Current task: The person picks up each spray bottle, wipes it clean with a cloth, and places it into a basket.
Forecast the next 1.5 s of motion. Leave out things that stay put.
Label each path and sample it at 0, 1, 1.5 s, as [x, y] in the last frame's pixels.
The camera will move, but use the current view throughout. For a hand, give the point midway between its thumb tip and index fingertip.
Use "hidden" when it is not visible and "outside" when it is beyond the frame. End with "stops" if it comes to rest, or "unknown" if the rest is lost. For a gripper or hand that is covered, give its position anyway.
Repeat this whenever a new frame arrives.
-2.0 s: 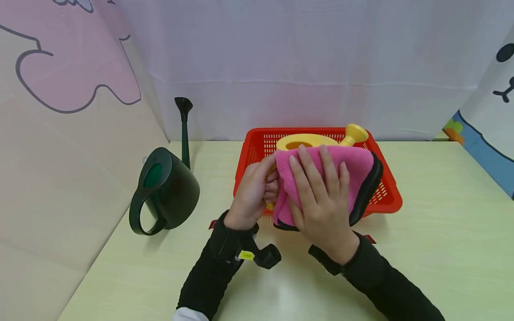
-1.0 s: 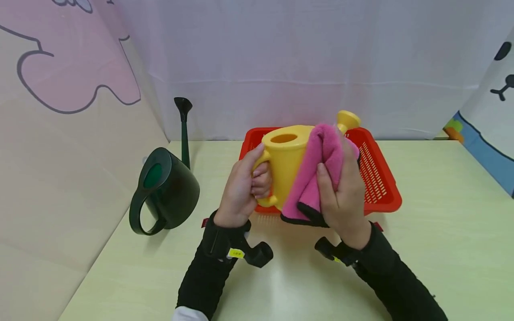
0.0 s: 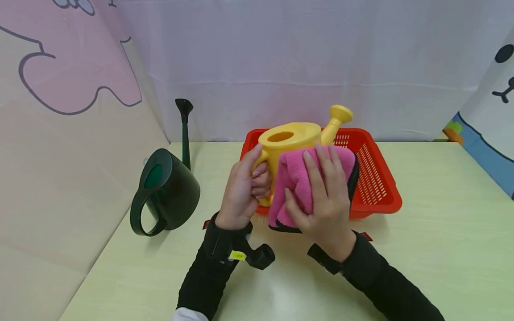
yellow watering can: [289, 144] [280, 158] [286, 150]
left hand: [258, 161] [242, 158] [248, 155]
right hand: [296, 173] [303, 166] [270, 193]

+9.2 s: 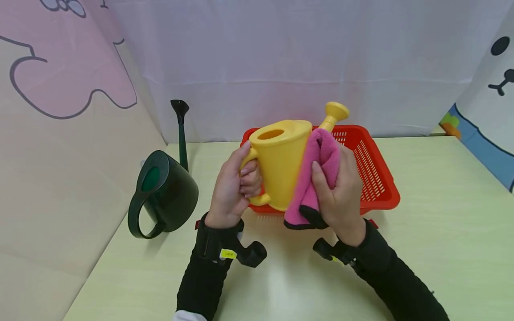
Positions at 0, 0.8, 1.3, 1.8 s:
yellow watering can: [283, 162] [284, 149] [275, 159] [276, 154]
pink cloth with black trim: [314, 176] [309, 183] [310, 184] [303, 184]
left hand: [246, 158] [248, 156] [231, 159] [239, 158]
right hand: [317, 152] [271, 186] [313, 160] [294, 183]

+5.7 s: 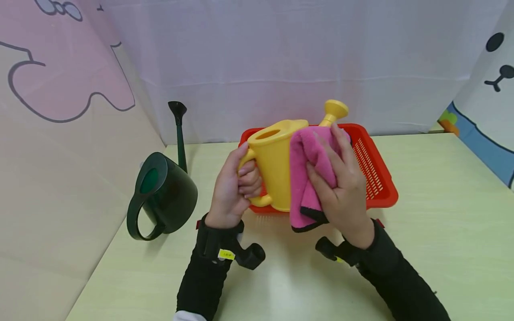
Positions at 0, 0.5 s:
right hand: [311, 152] [319, 145]

